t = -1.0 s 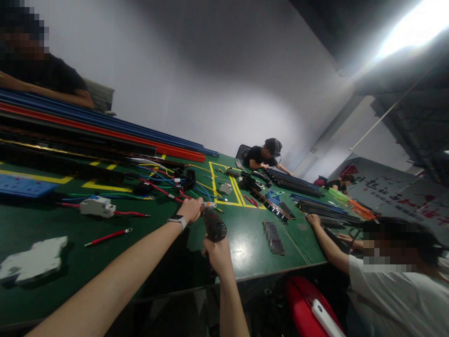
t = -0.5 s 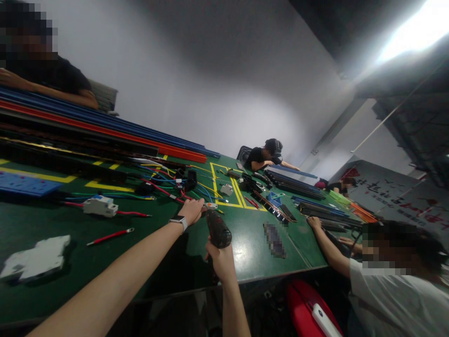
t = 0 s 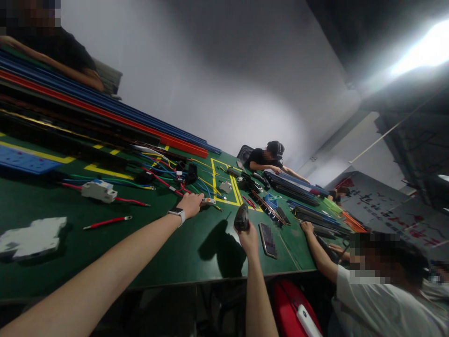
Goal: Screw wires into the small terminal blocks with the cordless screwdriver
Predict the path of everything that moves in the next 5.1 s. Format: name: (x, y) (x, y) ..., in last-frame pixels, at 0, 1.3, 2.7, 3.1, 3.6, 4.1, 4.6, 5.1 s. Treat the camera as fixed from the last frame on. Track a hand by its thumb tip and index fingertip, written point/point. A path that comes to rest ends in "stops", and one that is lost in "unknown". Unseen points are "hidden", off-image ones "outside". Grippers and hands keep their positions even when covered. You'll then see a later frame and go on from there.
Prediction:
black cordless screwdriver: (242, 221) (226, 196) (226, 196) (226, 196) (226, 196) (226, 196) (226, 196) (233, 203)
small grey terminal block: (207, 201) (208, 195) (205, 190) (206, 192) (206, 196) (204, 206) stops
short red wire: (250, 202) hidden (220, 189) (220, 192) (219, 196) (215, 212) (216, 213) (217, 215)
left hand: (201, 203)/(202, 200) (203, 199)/(204, 197) (204, 194)/(205, 187) (206, 197)/(206, 190) (204, 199)/(204, 193) (199, 208)/(201, 204) stops
right hand: (236, 226)/(239, 223) (243, 201)/(243, 198) (226, 194)/(219, 190) (227, 199)/(218, 193) (225, 199)/(220, 196) (217, 216)/(215, 210) (218, 215)/(214, 211) (235, 213)/(239, 203)

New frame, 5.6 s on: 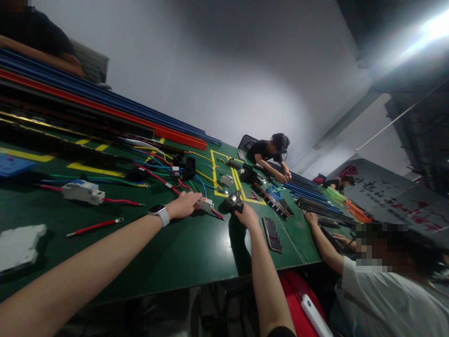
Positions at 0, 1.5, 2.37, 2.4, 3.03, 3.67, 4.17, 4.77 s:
black cordless screwdriver: (233, 206) (243, 211) (242, 197) (242, 197) (244, 203) (243, 237) (241, 244) (239, 252)
short red wire: (217, 214) (218, 211) (219, 203) (219, 203) (220, 206) (219, 207) (218, 206) hidden
right hand: (235, 210)/(240, 204) (230, 214)/(231, 212) (232, 201)/(231, 200) (232, 201)/(231, 200) (235, 207)/(235, 203) (231, 230)/(228, 233) unknown

